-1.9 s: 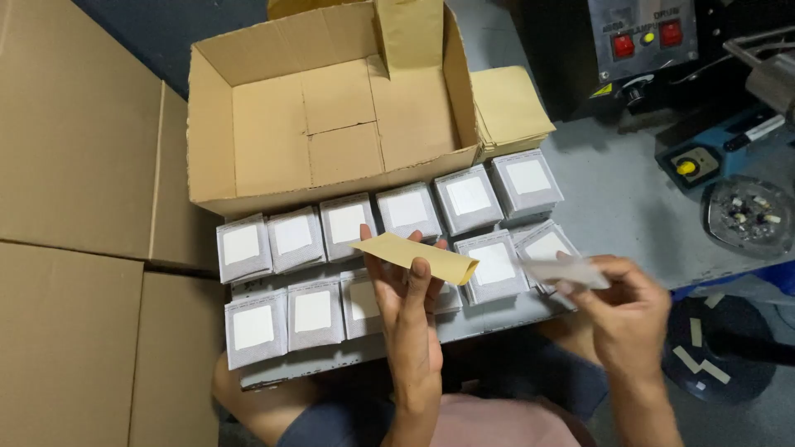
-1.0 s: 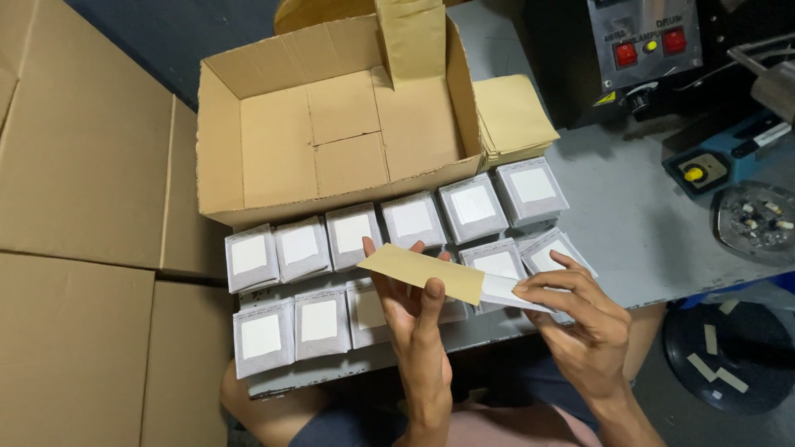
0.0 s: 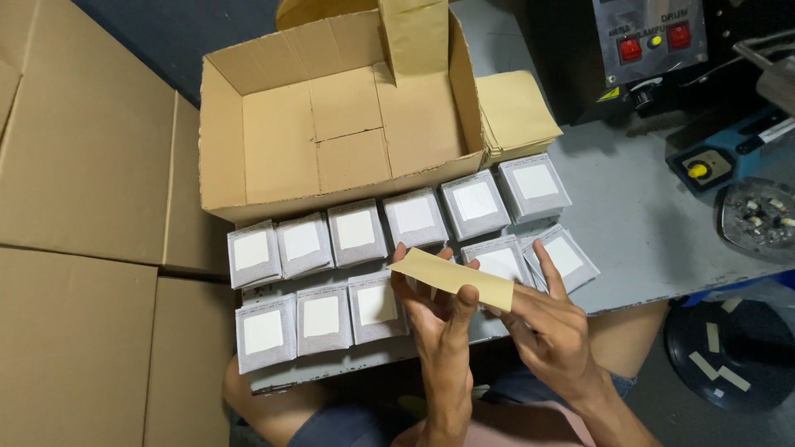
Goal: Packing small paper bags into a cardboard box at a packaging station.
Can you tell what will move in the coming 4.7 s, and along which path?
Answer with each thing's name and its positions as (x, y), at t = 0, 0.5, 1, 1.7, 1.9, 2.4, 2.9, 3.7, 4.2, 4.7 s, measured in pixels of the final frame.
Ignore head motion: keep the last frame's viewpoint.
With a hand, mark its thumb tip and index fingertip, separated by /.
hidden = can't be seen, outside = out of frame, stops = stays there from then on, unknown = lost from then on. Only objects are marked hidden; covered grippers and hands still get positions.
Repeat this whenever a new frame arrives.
brown paper pouch: (452, 278) (499, 266) (520, 278) (540, 274) (532, 270) (482, 230) (422, 40) (416, 37) (416, 36) (421, 44)
left hand: (469, 290)/(404, 247) (443, 282)/(445, 279) (480, 299)/(491, 299) (483, 310)/(497, 314) (475, 303)/(485, 308) (453, 238)/(444, 239) (386, 52)/(385, 44) (383, 50)/(383, 24) (388, 51)/(374, 22) (369, 30)/outside
right hand: (493, 308)/(489, 288) (537, 281)/(563, 252) (551, 255)/(543, 219) (559, 238)/(554, 188) (550, 235)/(543, 190) (512, 229)/(524, 227) (452, 34)/(461, 14) (453, 26)/(455, 24) (447, 25)/(455, 15) (508, 67)/(527, 34)

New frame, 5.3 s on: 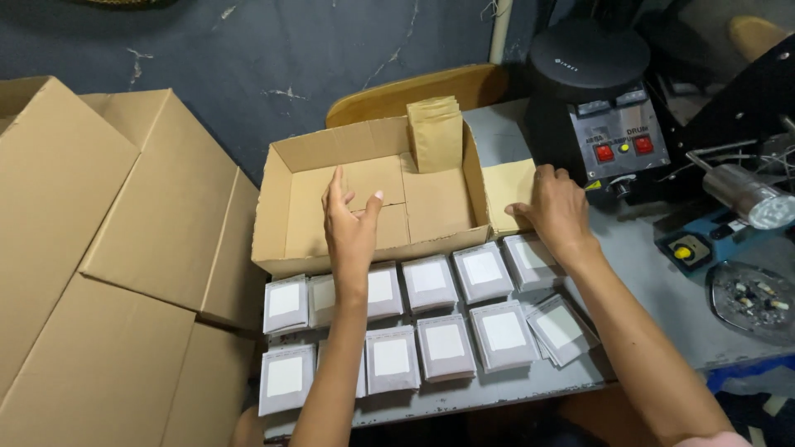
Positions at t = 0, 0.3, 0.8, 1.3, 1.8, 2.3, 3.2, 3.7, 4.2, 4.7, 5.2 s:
brown paper pouch: (513, 194) (511, 200) (541, 188) (476, 289) (483, 313) (491, 312) (469, 304) (466, 302) (471, 308) (473, 310) (483, 309)
left hand: (378, 195)/(338, 168) (382, 211)/(338, 182) (425, 248)/(413, 222) (455, 305)/(456, 304) (426, 322)/(452, 308) (457, 332)/(448, 310) (432, 317)/(405, 290) (433, 317)/(409, 293) (438, 321)/(414, 294) (439, 322)/(415, 297) (447, 329)/(441, 324)
right hand: (517, 210)/(541, 179) (510, 216)/(537, 179) (541, 192)/(556, 189) (526, 282)/(525, 285) (530, 303)/(525, 301) (529, 288)/(523, 284) (527, 325)/(540, 296) (517, 322)/(517, 294) (519, 331)/(530, 313) (521, 333)/(525, 319) (517, 324)/(531, 321)

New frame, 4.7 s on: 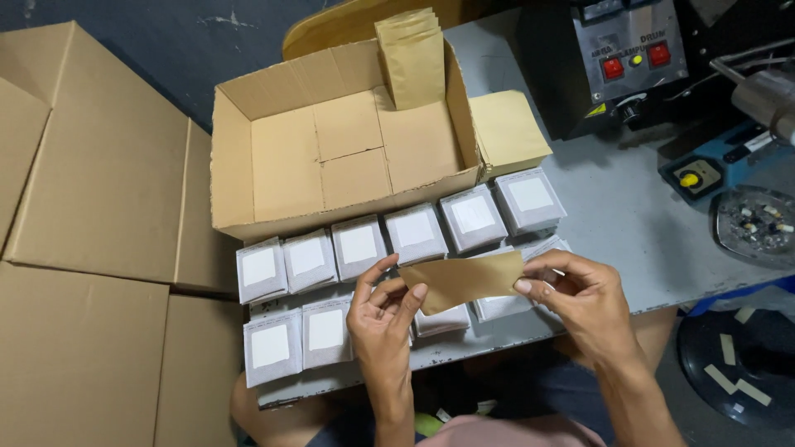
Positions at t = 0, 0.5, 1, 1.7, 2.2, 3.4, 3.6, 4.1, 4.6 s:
brown paper pouch: (462, 281) (478, 282) (483, 290) (502, 276) (491, 284) (406, 271) (407, 273) (408, 271) (420, 273)
white filter sachet: (551, 274) (551, 274) (551, 274) (551, 274) (551, 274) (551, 274) (553, 271) (562, 277) (517, 305)
left hand: (425, 285)/(396, 257) (434, 293)/(427, 287) (432, 294)/(426, 285) (448, 302)/(430, 266) (430, 280)/(428, 273) (408, 274)/(362, 239) (408, 275)/(361, 240) (407, 273)/(363, 241) (419, 275)/(377, 243)
right hand: (517, 288)/(521, 272) (513, 280)/(529, 276) (531, 295)/(510, 273) (557, 269)/(531, 266) (544, 279)/(518, 277) (557, 294)/(586, 258) (559, 296)/(588, 257) (576, 289)/(581, 281) (522, 313)/(530, 300)

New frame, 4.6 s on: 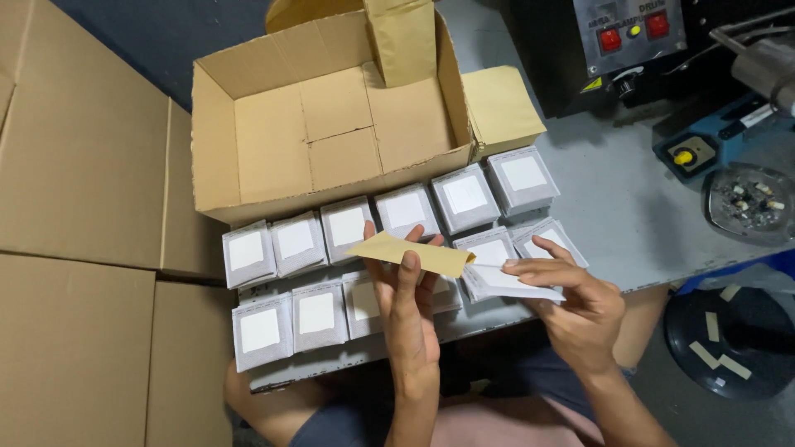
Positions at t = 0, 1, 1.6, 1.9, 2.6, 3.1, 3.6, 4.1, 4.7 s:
brown paper pouch: (412, 255) (421, 259) (435, 264) (490, 241) (511, 253) (491, 263) (405, 226) (425, 223) (418, 80)
white filter sachet: (514, 282) (492, 278) hidden hidden hidden hidden hidden hidden hidden
left hand: (411, 256)/(369, 224) (431, 259)/(374, 228) (444, 265)/(394, 231) (434, 263)/(437, 254) (460, 270)/(480, 272) (466, 260)/(459, 248) (383, 236)/(375, 239) (406, 230)/(401, 235) (374, 69)/(367, 54)
right hand: (517, 294)/(526, 280) (499, 287)/(501, 267) (487, 288)/(491, 253) (529, 262)/(573, 203) (556, 237)/(532, 220) (503, 261)/(490, 225) (493, 262)/(476, 254) (479, 259)/(493, 290) (436, 88)/(459, 77)

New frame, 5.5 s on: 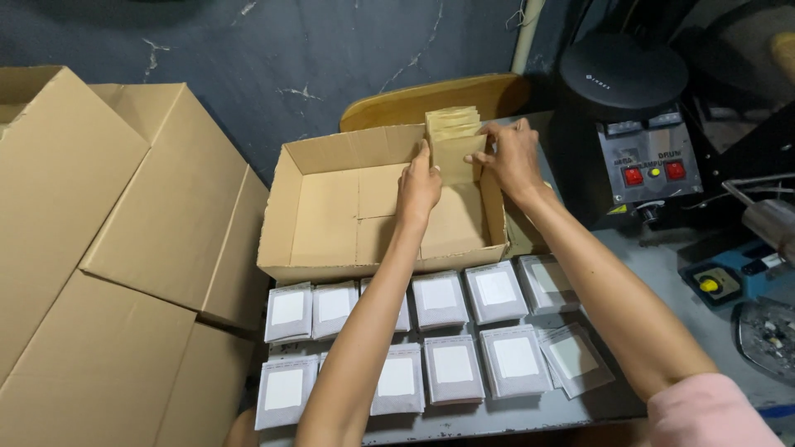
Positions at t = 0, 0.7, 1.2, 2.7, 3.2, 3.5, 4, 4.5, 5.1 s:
brown paper pouch: (520, 223) (520, 223) (520, 223) (548, 272) (498, 335) (484, 344) (483, 354) (501, 357) (507, 358)
left hand: (432, 169)/(426, 141) (431, 167)/(416, 138) (438, 191)/(409, 156) (516, 318)/(484, 264) (462, 338)/(465, 333) (436, 331)/(440, 330) (438, 339)/(438, 343) (454, 350)/(452, 344) (463, 355)/(460, 353)
right hand: (475, 159)/(481, 138) (474, 151)/(497, 121) (530, 236)/(559, 195) (543, 277)/(559, 262) (545, 324)/(548, 306) (535, 359)/(544, 317) (530, 370)/(537, 348) (547, 365)/(547, 369) (557, 375)/(549, 358)

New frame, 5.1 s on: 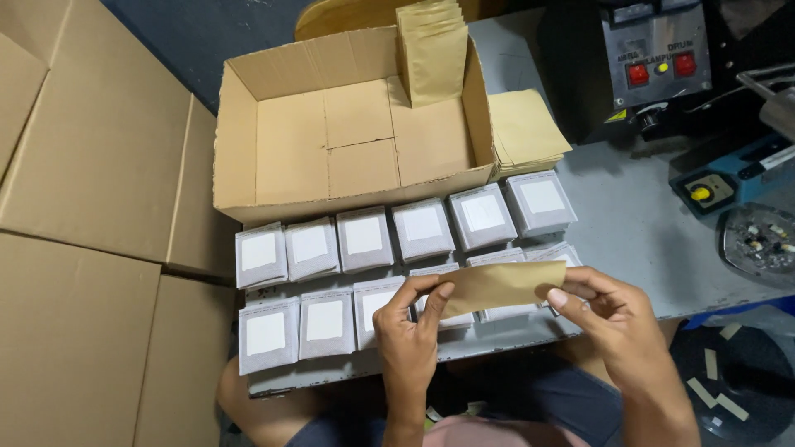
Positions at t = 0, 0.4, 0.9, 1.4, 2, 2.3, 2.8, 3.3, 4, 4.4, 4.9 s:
brown paper pouch: (501, 286) (501, 308) (521, 283) (494, 309) (439, 281) (435, 273) (420, 269) (431, 277) (446, 258) (434, 272) (449, 280)
left hand: (449, 286)/(446, 284) (444, 288)/(449, 287) (453, 302)/(437, 265) (427, 285)/(430, 288) (469, 298)/(394, 242) (460, 287)/(388, 239) (441, 279)/(377, 237) (452, 289)/(392, 242) (459, 288)/(393, 246) (446, 282)/(388, 244) (471, 295)/(405, 245)
right hand: (550, 297)/(541, 281) (561, 297)/(527, 293) (589, 273)/(553, 263) (554, 300)/(527, 304) (468, 350)/(458, 319) (472, 347)/(468, 299) (578, 293)/(579, 282) (501, 336)/(506, 312) (495, 327)/(492, 302) (491, 337)/(490, 314) (500, 340)/(503, 309)

